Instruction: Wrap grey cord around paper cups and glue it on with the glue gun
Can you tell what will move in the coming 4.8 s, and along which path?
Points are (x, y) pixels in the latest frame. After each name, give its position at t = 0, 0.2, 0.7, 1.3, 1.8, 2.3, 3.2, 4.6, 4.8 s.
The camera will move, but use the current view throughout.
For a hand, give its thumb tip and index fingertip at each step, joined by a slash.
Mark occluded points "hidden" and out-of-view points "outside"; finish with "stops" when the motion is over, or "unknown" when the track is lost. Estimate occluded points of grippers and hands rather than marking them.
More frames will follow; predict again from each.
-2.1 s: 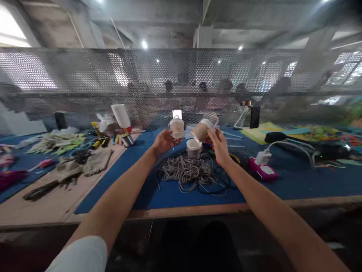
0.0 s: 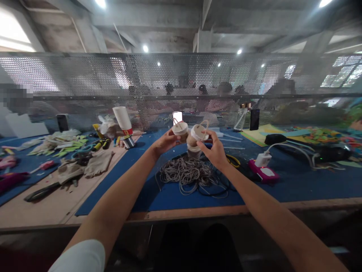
left hand: (181, 138)/(183, 122) (181, 139)/(183, 122) (184, 140)/(188, 125) (184, 139)/(186, 128) (183, 138)/(189, 129) (176, 131)/(189, 128) (176, 124)/(190, 127) stops
right hand: (198, 143)/(202, 133) (198, 143)/(202, 133) (198, 142)/(201, 130) (199, 142)/(201, 129) (199, 143)/(199, 142) (201, 139)/(207, 139) (200, 138)/(207, 137) (199, 139)/(203, 136) (200, 139)/(202, 138)

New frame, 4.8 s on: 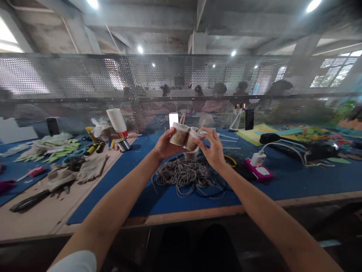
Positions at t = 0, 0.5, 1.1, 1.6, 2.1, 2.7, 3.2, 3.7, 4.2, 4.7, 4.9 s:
twine-wrapped paper cup with handle: (179, 135) (184, 135) (182, 134) (182, 134) (175, 134) (179, 137) (181, 132) (161, 142) (156, 142) stops
twine-wrapped paper cup with handle: (193, 139) (194, 138) (192, 137) (192, 136) (185, 142) (184, 144) (184, 139) (187, 137) (185, 139) (182, 141) (180, 140)
left hand: (173, 127)/(187, 130) (175, 129)/(188, 130) (174, 128)/(186, 129) (173, 129)/(184, 129) (164, 135)/(178, 134) (160, 137)/(174, 135) (160, 137)/(172, 132) (165, 148)/(156, 139) unknown
right hand: (197, 140)/(199, 139) (199, 137)/(200, 138) (200, 138)/(198, 139) (201, 138)/(198, 138) (193, 143)/(192, 144) (187, 149)/(188, 148) (189, 148)/(189, 148) (191, 146)/(191, 147) (190, 148)/(190, 147) (188, 150)/(188, 149) (191, 149)/(190, 142)

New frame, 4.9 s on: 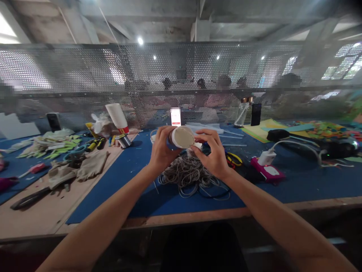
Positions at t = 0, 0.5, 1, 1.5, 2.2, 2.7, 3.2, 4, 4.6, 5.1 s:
twine-wrapped paper cup with handle: (182, 138) (184, 139) (185, 139) (185, 138) (187, 140) (195, 151) (196, 151) (189, 143) stops
left hand: (184, 147)/(178, 130) (184, 145)/(177, 130) (185, 147)/(178, 131) (188, 148)/(180, 132) (192, 152)/(186, 136) (197, 163)/(197, 144) (199, 164)/(199, 145) (192, 153)/(192, 140) (186, 147)/(191, 140) (181, 141)/(191, 142)
right hand: (194, 147)/(193, 140) (197, 146)/(197, 145) (197, 143)/(198, 144) (197, 143)/(196, 142) (200, 141)/(197, 142) (198, 139)/(200, 136) (199, 138)/(202, 137) (201, 139)/(198, 139) (194, 146)/(191, 145) (197, 145)/(191, 139)

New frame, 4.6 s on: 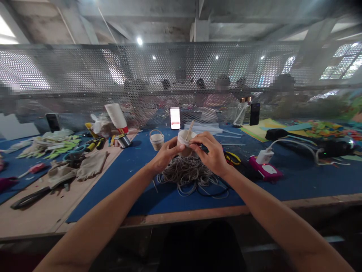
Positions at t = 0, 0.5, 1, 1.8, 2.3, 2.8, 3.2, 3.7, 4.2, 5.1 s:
twine-wrapped paper cup with handle: (186, 143) (185, 143) (182, 141) (182, 142) (183, 143) (180, 140) (170, 137) (176, 137) stops
left hand: (185, 146)/(190, 139) (180, 141)/(190, 142) (179, 145)/(186, 135) (177, 142)/(186, 137) (178, 141)/(188, 140) (175, 136)/(182, 136) (174, 138)/(168, 130) (179, 140)/(173, 136) (175, 143)/(173, 133) (196, 156)/(190, 144)
right hand: (193, 146)/(190, 144) (196, 144)/(190, 138) (193, 147)/(190, 145) (193, 145)/(193, 145) (196, 142)/(194, 143) (199, 141)/(193, 138) (204, 138)/(199, 135) (207, 135)/(203, 132) (208, 134)/(203, 132) (210, 133)/(206, 132)

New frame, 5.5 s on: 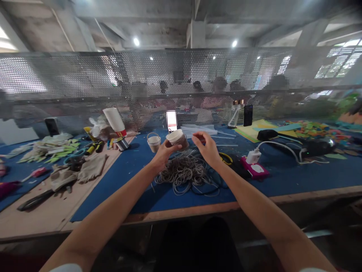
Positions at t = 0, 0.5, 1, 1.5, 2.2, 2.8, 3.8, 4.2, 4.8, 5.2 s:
paper cup wrapped in grey cord: (178, 141) (175, 146) (172, 148) (175, 147) (178, 148) (178, 148) (171, 146) stops
blue glue gun: hidden (212, 150) (212, 150) (212, 150) (212, 150) (212, 150) (212, 150) (212, 150) (205, 146) (201, 129)
left hand: (182, 146)/(179, 137) (180, 152)/(178, 141) (176, 150)/(175, 141) (180, 155)/(178, 141) (177, 152)/(172, 141) (174, 149)/(173, 148) (170, 145)/(168, 146) stops
right hand: (193, 138)/(194, 136) (186, 147)/(187, 147) (191, 144)/(191, 143) (180, 155)/(183, 142) (188, 154)/(183, 140) (187, 153)/(181, 139) (195, 141)/(193, 140) (208, 144)/(211, 147) (210, 145)/(216, 148) (205, 134)/(209, 133)

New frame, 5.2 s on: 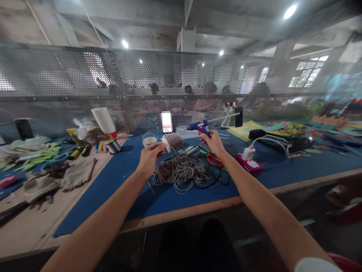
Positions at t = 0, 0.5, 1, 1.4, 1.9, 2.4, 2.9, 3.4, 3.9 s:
blue glue gun: (200, 128) (202, 126) (199, 127) (196, 130) (199, 132) (195, 137) (189, 141) (185, 144) (186, 144)
right hand: (202, 134)/(205, 133) (201, 132)/(201, 134) (195, 135)/(194, 135) (192, 138)/(190, 138) (191, 139)/(190, 142) (186, 143)/(187, 146) (184, 146)/(185, 148) (182, 151)/(186, 153) (182, 151)/(187, 154)

